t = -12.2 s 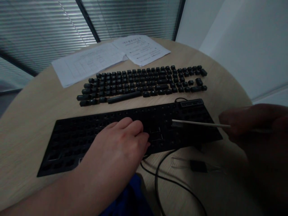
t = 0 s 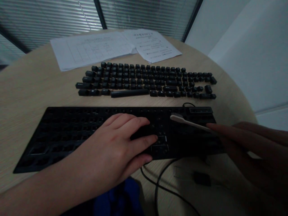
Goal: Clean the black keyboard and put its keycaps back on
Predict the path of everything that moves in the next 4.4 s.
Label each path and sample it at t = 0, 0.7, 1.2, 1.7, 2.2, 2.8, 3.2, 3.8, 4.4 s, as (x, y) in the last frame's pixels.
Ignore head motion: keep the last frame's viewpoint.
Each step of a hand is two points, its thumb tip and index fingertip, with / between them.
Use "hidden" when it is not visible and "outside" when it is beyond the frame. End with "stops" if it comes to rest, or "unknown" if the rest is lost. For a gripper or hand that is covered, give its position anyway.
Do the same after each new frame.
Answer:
white toothbrush: (208, 130) (181, 128) (181, 126) (177, 133) (177, 131) (182, 134) (198, 123) (208, 113) (212, 111)
left hand: (149, 152)/(157, 140) (134, 139)/(142, 127) (127, 138)/(137, 128) (127, 138)/(137, 129) (127, 138)/(137, 128) (128, 140)/(138, 131) (143, 142)/(158, 143) (159, 140)/(166, 143) (167, 136)/(168, 140)
right hand: (224, 147)/(205, 130) (174, 139)/(184, 139) (172, 139)/(179, 135) (173, 139)/(176, 139) (172, 138)/(178, 139) (179, 137)/(181, 140) (187, 124)/(182, 122) (199, 112)/(195, 109) (202, 110)/(196, 105)

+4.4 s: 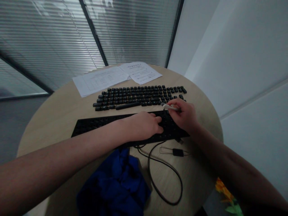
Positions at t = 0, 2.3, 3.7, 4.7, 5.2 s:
white toothbrush: (176, 109) (161, 138) (164, 135) (170, 139) (165, 139)
right hand: (171, 110)/(167, 107) (157, 130)/(161, 136) (156, 131)/(157, 132) (160, 137)/(161, 137) (155, 136)/(160, 138)

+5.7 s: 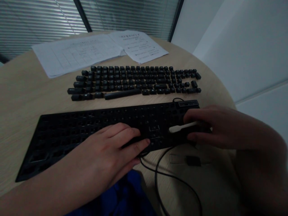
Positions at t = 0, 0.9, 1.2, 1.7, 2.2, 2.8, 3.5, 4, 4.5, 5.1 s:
white toothbrush: (195, 124) (187, 128) (183, 131) (186, 133) (181, 132) (185, 133) (195, 110) (160, 142) (216, 174) (142, 193)
blue cloth: (124, 197) (124, 197) (124, 197) (124, 197) (124, 197) (124, 197) (124, 197) (124, 197) (127, 193) (90, 211)
right hand: (186, 135)/(188, 131) (191, 129)/(179, 130) (189, 130)/(177, 131) (191, 133)/(180, 135) (191, 132)/(179, 133) (191, 133)/(180, 134) (202, 113)/(189, 109) (176, 148)/(158, 143) (237, 195)/(213, 175) (145, 200)/(137, 189)

